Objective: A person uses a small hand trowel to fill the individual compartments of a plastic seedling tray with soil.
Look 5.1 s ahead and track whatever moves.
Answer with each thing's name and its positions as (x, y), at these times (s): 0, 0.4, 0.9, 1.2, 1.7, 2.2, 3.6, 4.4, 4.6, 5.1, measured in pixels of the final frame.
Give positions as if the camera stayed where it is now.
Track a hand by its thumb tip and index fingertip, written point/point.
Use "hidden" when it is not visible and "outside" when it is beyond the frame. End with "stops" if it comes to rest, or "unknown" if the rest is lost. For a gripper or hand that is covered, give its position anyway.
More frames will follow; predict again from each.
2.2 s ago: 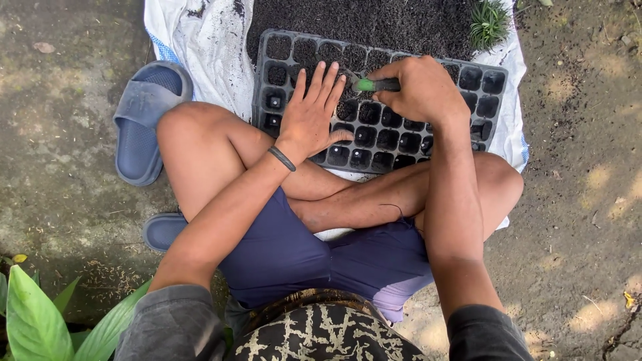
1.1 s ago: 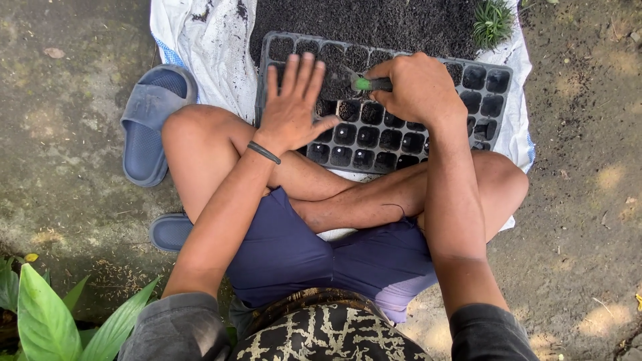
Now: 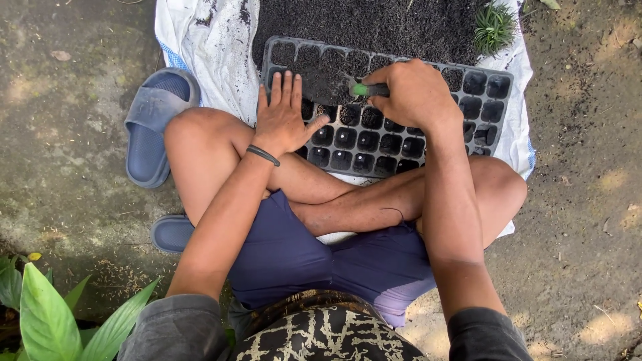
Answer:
hand trowel with green and black handle: (354, 88) (395, 86) (410, 74) (409, 75) (411, 76) (426, 73) (438, 59) (465, 69) (470, 107) (447, 132)
left hand: (324, 115)/(294, 78) (349, 106)/(332, 56) (325, 118)/(297, 81) (327, 106)/(289, 66) (357, 145)/(327, 114) (358, 140)/(336, 98) (397, 43)/(377, 9) (379, 122)/(374, 87) (390, 136)/(389, 94) (404, 150)/(405, 110)
right hand: (380, 101)/(371, 80) (425, 100)/(416, 80) (438, 93)/(432, 73) (435, 94)/(433, 69) (438, 96)/(433, 73) (450, 94)/(450, 70) (447, 70)/(454, 63) (485, 83)/(490, 69) (490, 118)/(494, 106) (468, 142)/(464, 131)

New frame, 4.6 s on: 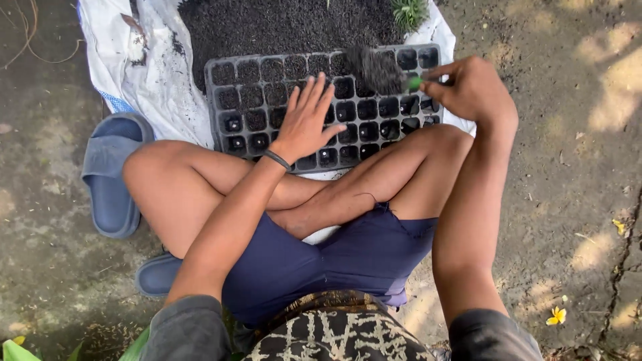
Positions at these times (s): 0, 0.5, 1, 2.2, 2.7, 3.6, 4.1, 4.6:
hand trowel with green and black handle: (405, 80) (392, 109) (412, 105) (399, 100) (400, 98) (403, 101) (407, 95) (413, 78)
left hand: (342, 125)/(330, 85) (358, 135)/(350, 96) (363, 129)/(343, 90) (376, 135)/(365, 84) (355, 114)/(363, 99) (354, 106)/(361, 99) (353, 102)/(358, 94) (346, 97)/(346, 87)
right hand: (426, 86)/(427, 74) (412, 114)/(407, 105) (437, 108)/(434, 99) (420, 94)/(411, 88) (416, 97)/(412, 87) (430, 96)/(422, 85) (427, 99)/(428, 87) (438, 91)/(438, 73)

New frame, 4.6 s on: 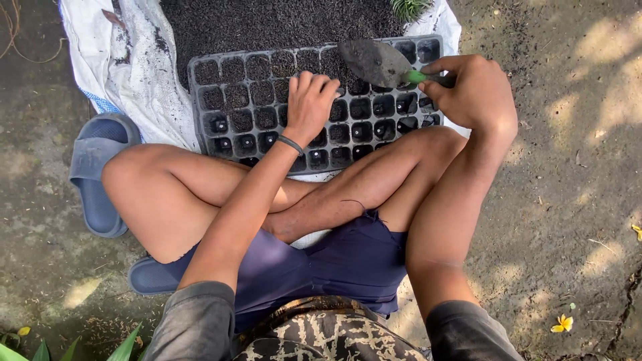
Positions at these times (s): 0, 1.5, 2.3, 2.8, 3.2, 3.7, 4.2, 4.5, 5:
hand trowel with green and black handle: (404, 74) (407, 47) (406, 42) (340, 39) (344, 36) (379, 59) (395, 83) (361, 107) (327, 115)
left hand: (336, 91)/(336, 81) (367, 122)/(341, 84) (312, 62)/(280, 37) (331, 37)/(309, 6) (298, 84)/(282, 45) (273, 108)/(268, 71) (270, 108)/(265, 72) (271, 104)/(268, 74) (274, 119)/(281, 118)
right hand: (430, 89)/(431, 69) (423, 63)/(426, 47) (424, 57)/(425, 44) (357, 49)/(358, 43) (360, 42)/(360, 43) (401, 68)/(402, 57) (417, 91)/(417, 80) (386, 113)/(382, 99) (349, 118)/(342, 105)

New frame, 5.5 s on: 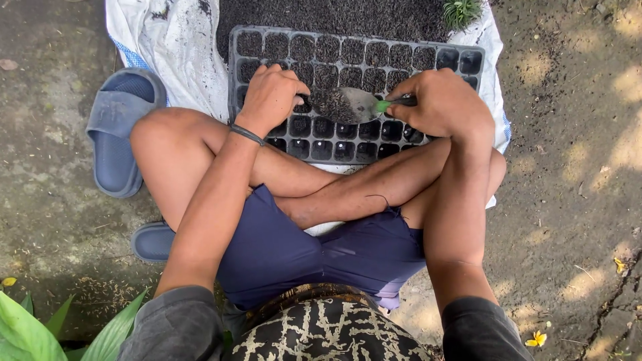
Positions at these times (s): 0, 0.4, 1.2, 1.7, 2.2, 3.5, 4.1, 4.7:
hand trowel with green and black handle: (375, 106) (385, 113) (398, 100) (380, 21) (389, 12) (378, 22) (376, 23) (378, 18)
left hand: (307, 100)/(302, 97) (327, 103)/(326, 97) (321, 76)/(318, 62) (323, 5)/outside (322, 3)/outside (333, 5)/outside (332, 9)/outside (334, 13)/outside
right hand: (397, 113)/(392, 105) (410, 118)/(405, 109) (424, 101)/(421, 99) (391, 37)/(388, 30) (406, 28)/(400, 20) (390, 31)/(390, 26) (388, 32)/(387, 27) (390, 26)/(388, 22)

